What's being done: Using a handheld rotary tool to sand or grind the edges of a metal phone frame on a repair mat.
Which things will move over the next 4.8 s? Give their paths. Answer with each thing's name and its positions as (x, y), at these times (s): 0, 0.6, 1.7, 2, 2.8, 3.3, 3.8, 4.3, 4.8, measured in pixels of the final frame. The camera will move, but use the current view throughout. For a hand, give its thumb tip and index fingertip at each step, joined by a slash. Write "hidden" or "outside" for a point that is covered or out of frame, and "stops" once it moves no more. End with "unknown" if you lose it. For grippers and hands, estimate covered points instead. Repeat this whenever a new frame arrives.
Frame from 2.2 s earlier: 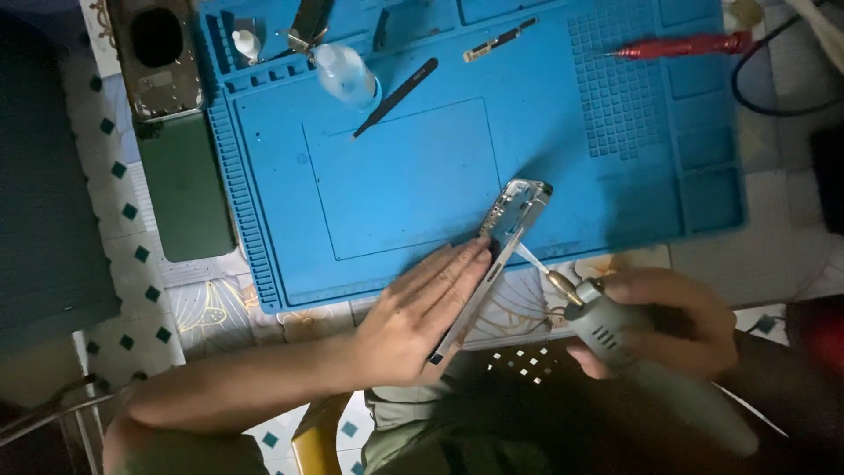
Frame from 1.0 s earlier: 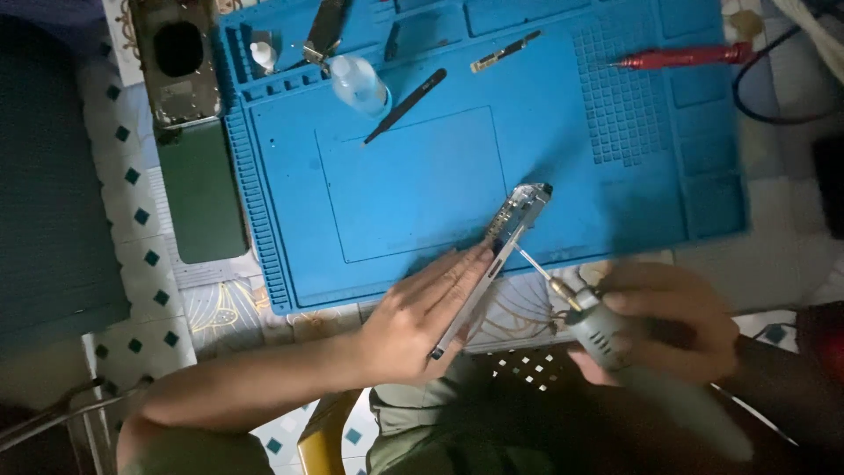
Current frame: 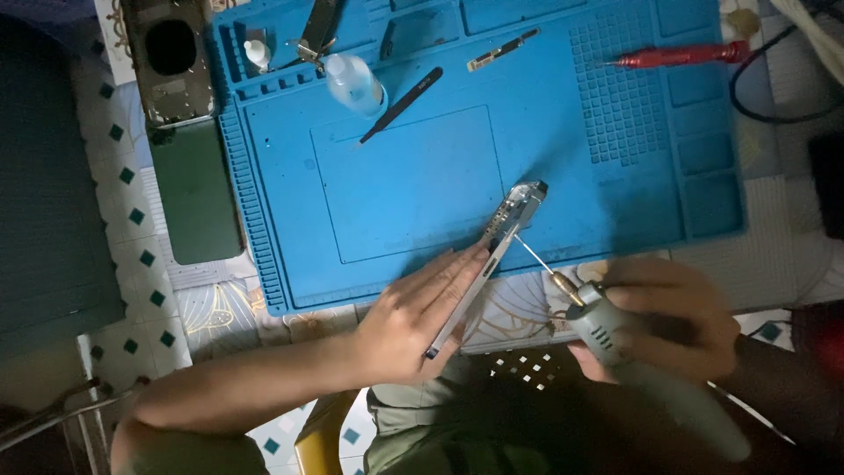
gray handheld rotary tool: (644, 362) (641, 362) (646, 378) (642, 377) (647, 372) (646, 370) (647, 369) (641, 376) (641, 376)
right hand: (602, 345)/(615, 336) (606, 344)/(620, 337) (606, 365)/(626, 315) (601, 365)/(617, 315) (573, 358)/(610, 351) (574, 362)/(607, 350) (578, 360)/(616, 350) (578, 357)/(607, 340) (588, 355)/(614, 351)

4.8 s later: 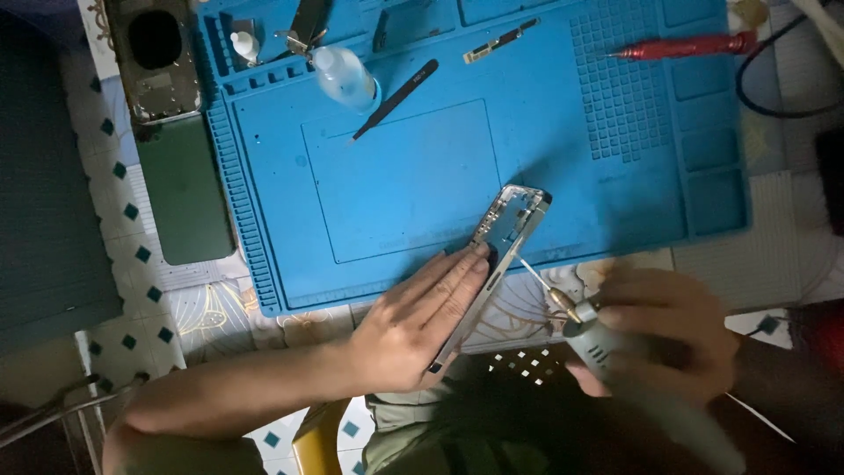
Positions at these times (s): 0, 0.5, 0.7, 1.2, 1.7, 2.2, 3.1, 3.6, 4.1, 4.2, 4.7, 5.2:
right hand: (586, 359)/(613, 356) (575, 359)/(612, 349) (571, 350)/(612, 347) (597, 357)/(611, 353) (595, 356)/(615, 343) (576, 346)/(608, 348) (590, 349)/(612, 336) (570, 346)/(607, 348) (599, 347)/(612, 348) (581, 353)/(608, 352) (582, 354)/(607, 356) (583, 361)/(610, 355)

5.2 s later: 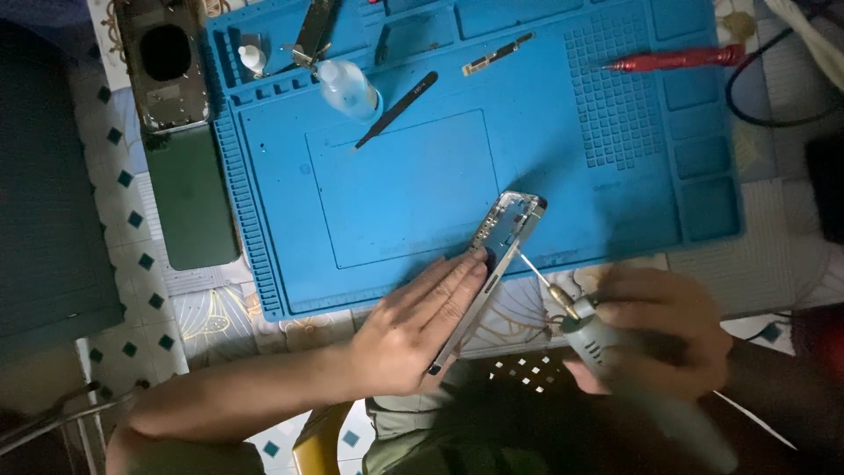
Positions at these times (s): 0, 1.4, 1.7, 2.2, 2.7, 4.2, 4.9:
right hand: (579, 363)/(604, 357) (565, 348)/(611, 352) (569, 346)/(608, 350) (580, 342)/(604, 348) (569, 349)/(607, 350) (576, 343)/(609, 340) (600, 351)/(605, 350)

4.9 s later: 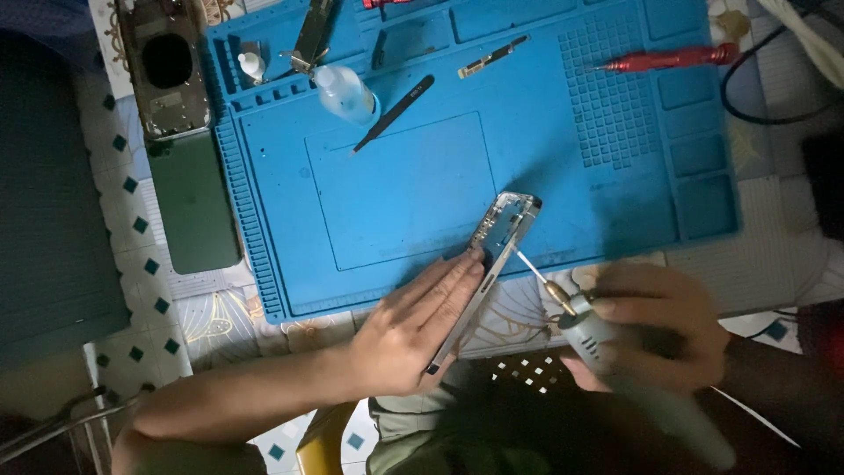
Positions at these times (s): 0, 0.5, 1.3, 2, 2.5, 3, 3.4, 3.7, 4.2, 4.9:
right hand: (597, 349)/(602, 348) (569, 339)/(604, 344) (573, 344)/(598, 345) (574, 352)/(597, 347) (567, 367)/(591, 361) (562, 360)/(594, 364) (576, 364)/(593, 365) (588, 361)/(598, 356) stops

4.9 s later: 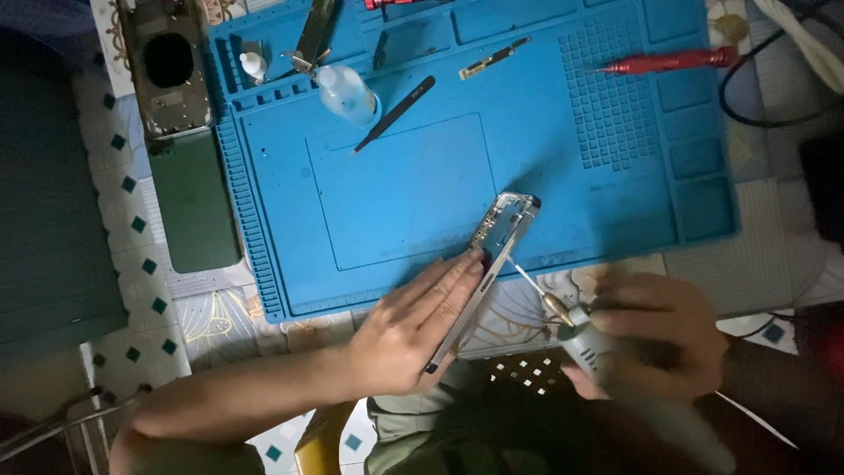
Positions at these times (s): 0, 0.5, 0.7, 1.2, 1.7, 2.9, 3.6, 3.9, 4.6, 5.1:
metal phone frame: (483, 282) (481, 282) (482, 282) (480, 281) (461, 271) (528, 305) (469, 259) (473, 255) (463, 232) (467, 232)
gray handheld rotary tool: (632, 381) (635, 374) (635, 376) (634, 378) (646, 366) (667, 430) (636, 379) (582, 395) (555, 399) (549, 395)
left hand: (451, 339)/(472, 279) (455, 336)/(471, 278) (453, 341)/(470, 279) (455, 337)/(470, 278) (439, 326)/(452, 267) (497, 294)/(433, 201) (423, 306)/(413, 302) (433, 301)/(447, 258) (402, 272)/(430, 232) (407, 272)/(432, 232)
right hand: (587, 362)/(600, 356) (592, 357)/(603, 351) (577, 359)/(603, 356) (580, 354)/(595, 345) (596, 351)/(638, 303) (602, 374)/(620, 401) (575, 349)/(632, 343) (544, 408)/(580, 355) (501, 392)/(528, 400) (511, 393)/(523, 394)

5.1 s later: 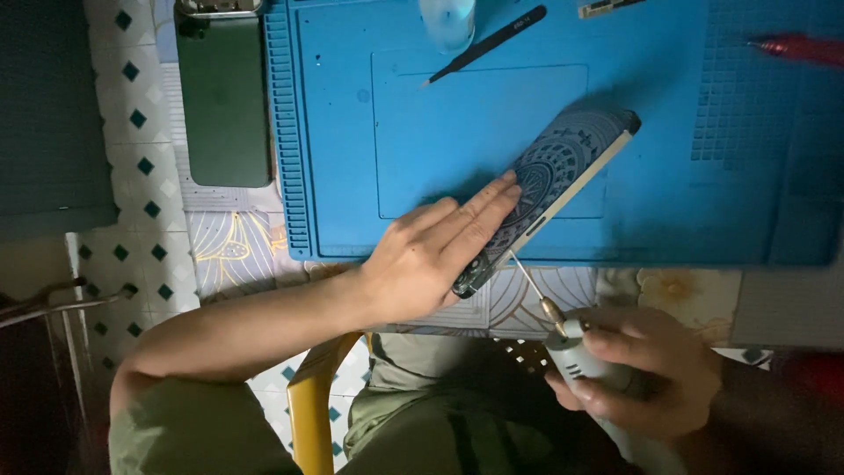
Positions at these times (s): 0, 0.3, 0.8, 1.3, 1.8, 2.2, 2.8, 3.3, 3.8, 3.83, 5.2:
right hand: (553, 381)/(586, 392) (549, 374)/(584, 388) (550, 379)/(581, 389) (546, 380)/(576, 391) (544, 379)/(573, 393) (545, 376)/(574, 387) (543, 381)/(573, 394) (546, 381)/(577, 393) (544, 374)/(572, 384) (544, 372)/(573, 381) (544, 369)/(573, 374)

